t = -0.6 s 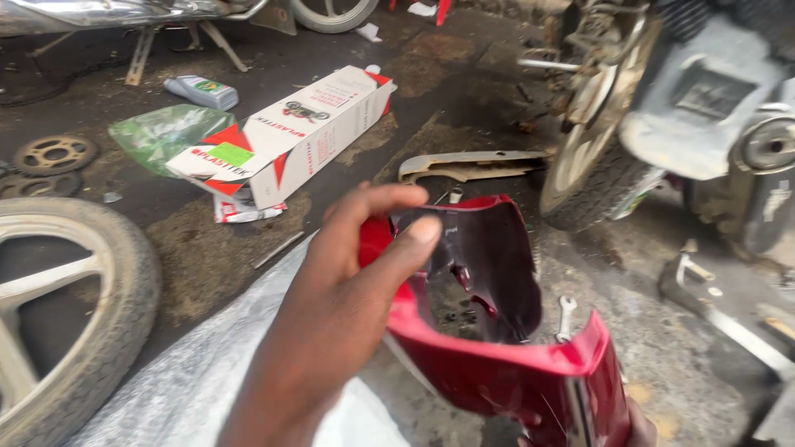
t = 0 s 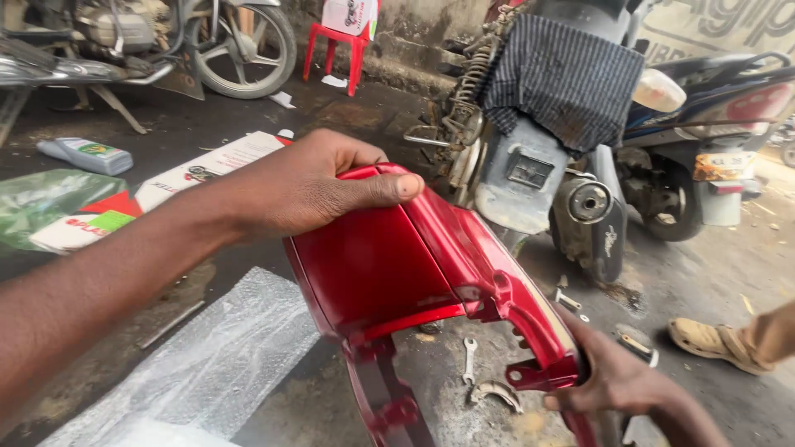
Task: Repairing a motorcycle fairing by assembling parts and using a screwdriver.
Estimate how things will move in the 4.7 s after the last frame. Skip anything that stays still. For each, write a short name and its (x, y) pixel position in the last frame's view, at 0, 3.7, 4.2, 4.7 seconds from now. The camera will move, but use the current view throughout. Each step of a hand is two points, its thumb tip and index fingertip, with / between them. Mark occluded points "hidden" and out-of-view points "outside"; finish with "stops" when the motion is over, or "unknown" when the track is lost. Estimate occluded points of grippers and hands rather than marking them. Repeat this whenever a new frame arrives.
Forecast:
red motorcycle fairing: (429, 292) (406, 423) stops
small black rubber grommet: hidden hidden (389, 442) outside
right hand: (547, 403)/(541, 300) (373, 378)/(369, 370) outside/(391, 433) outside

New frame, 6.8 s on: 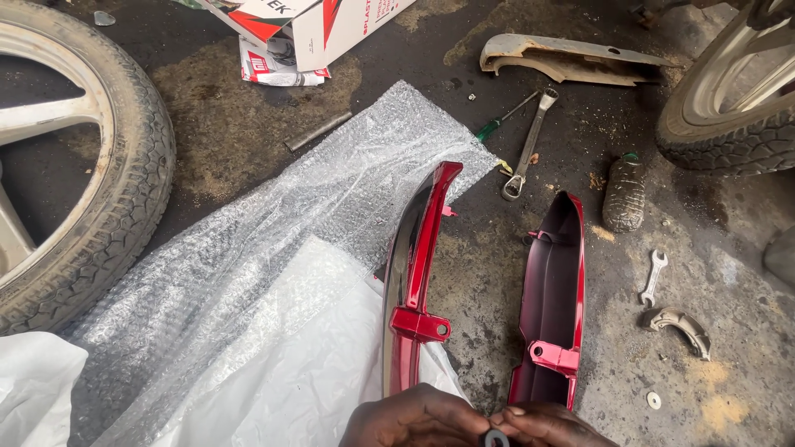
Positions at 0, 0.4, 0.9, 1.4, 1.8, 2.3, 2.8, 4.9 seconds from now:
red motorcycle fairing: (553, 358) (553, 358) (557, 357) (556, 361) (557, 355) (557, 355) (560, 357) (511, 273)
small black rubber grommet: (494, 438) (483, 426) (456, 342) (444, 340) (442, 335) (442, 331) hidden hidden
left hand: (458, 436)/(472, 418) (469, 438)/(472, 426) (428, 330)/(427, 323) (440, 330)/(422, 326) (433, 327)/(430, 325) (435, 333)/(434, 330) (449, 335)/(437, 336) (386, 304)/(372, 301)
right hand: (513, 408)/(493, 420) (517, 443)/(484, 421) (465, 352)/(461, 340) (450, 349)/(444, 331) (459, 348)/(450, 340) (450, 343)/(451, 331) (451, 344)/(451, 331) (416, 306)/(406, 299)

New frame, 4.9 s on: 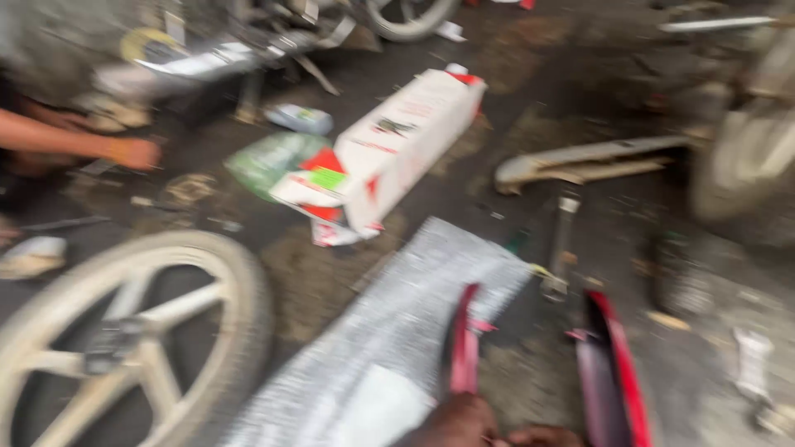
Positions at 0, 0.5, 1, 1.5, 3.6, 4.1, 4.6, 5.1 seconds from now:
red motorcycle fairing: (615, 397) outside outside outside outside outside outside outside
left hand: (493, 440)/(481, 439) outside outside outside outside outside outside outside
right hand: (532, 443)/(519, 436) outside outside outside unknown

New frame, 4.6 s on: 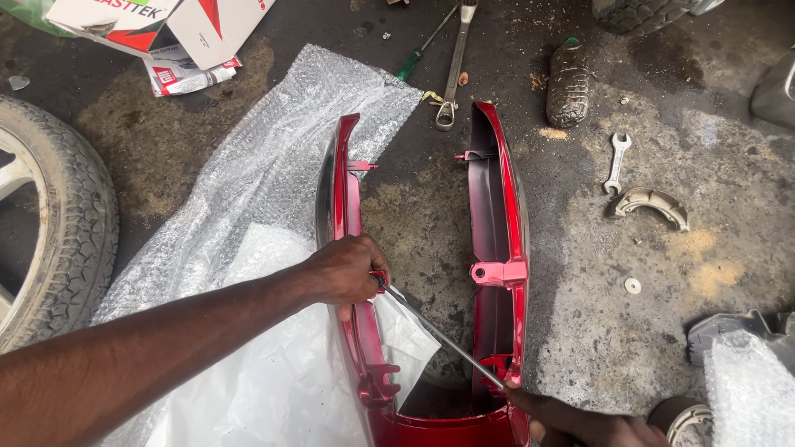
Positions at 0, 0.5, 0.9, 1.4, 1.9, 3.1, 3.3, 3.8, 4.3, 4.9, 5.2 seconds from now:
red motorcycle fairing: (502, 272) (502, 275) (502, 277) (503, 277) (506, 275) (511, 282) (510, 293) (507, 303) stops
long screwdriver: (478, 366) (508, 357) (507, 370) (508, 353) (499, 325) (524, 349) (642, 350) (527, 358) (522, 353) (519, 351) (518, 343)
left hand: (373, 286)/(382, 286) (371, 290)/(374, 277) (374, 288)/(379, 283) (374, 291)/(381, 285) (377, 284)/(389, 287) (380, 294)/(384, 293) (384, 291)/(383, 288) (382, 296)/(386, 297) (382, 297)/(386, 294) (380, 296)/(387, 295) (377, 303)/(386, 299)
right hand: (543, 418)/(530, 398) (577, 416)/(559, 388) (570, 421)/(552, 395) (576, 400)/(543, 375) (562, 366)/(528, 346) (586, 388)/(555, 362) (714, 405)/(686, 379) (595, 415)/(564, 381) (587, 414)/(549, 367) (583, 398)/(548, 367) (581, 389)/(544, 364)

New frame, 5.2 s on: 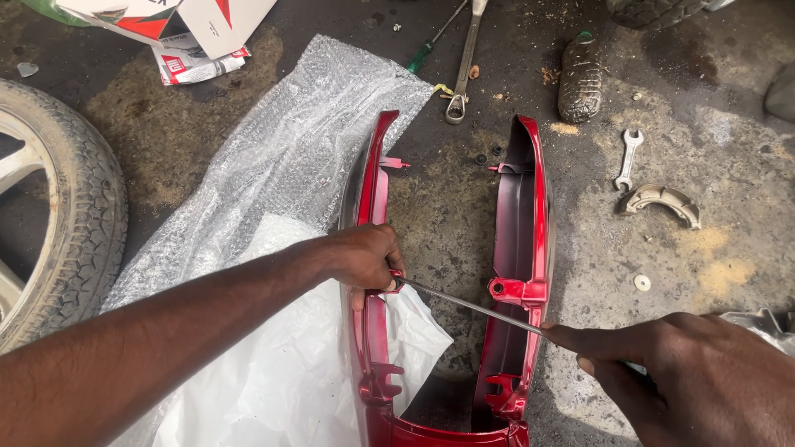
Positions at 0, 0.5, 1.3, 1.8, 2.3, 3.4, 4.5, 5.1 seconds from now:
long screwdriver: (529, 328) (551, 340) (549, 343) (546, 342) (547, 340) (543, 348) (529, 338) (587, 342)
right hand: (592, 374)/(555, 349) (613, 389)/(581, 360) (607, 389)/(573, 359) (608, 387)/(579, 359) (606, 391)/(571, 362) (613, 398)/(568, 362) (589, 394)/(566, 365) (645, 396)/(615, 365)

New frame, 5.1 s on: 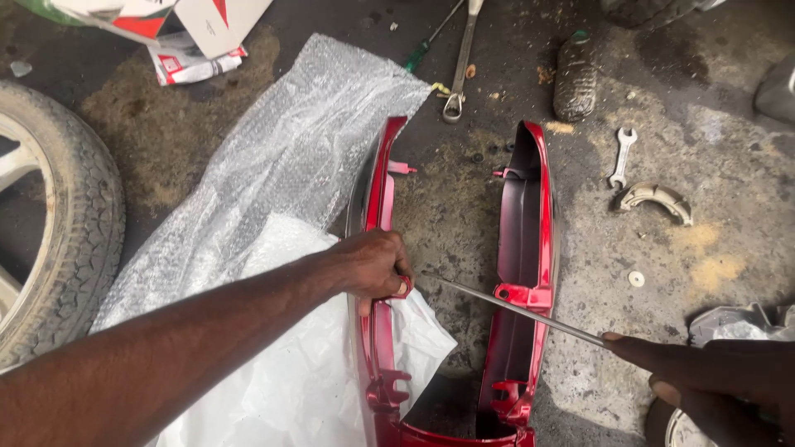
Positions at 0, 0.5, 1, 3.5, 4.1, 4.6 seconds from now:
red motorcycle fairing: (525, 298) (521, 299) (524, 299) (532, 323) (522, 322) (528, 327)
long screwdriver: (586, 338) (537, 333) (538, 318) hidden (560, 390) (560, 390)
left hand: (398, 287)/(404, 285) (395, 288)/(401, 290) (395, 288)/(404, 285) (385, 294)/(383, 288) (413, 308)/(392, 291) (400, 301)/(382, 282)
right hand: (643, 390)/(614, 361) (608, 378)/(570, 352) (599, 357)/(570, 335) unknown

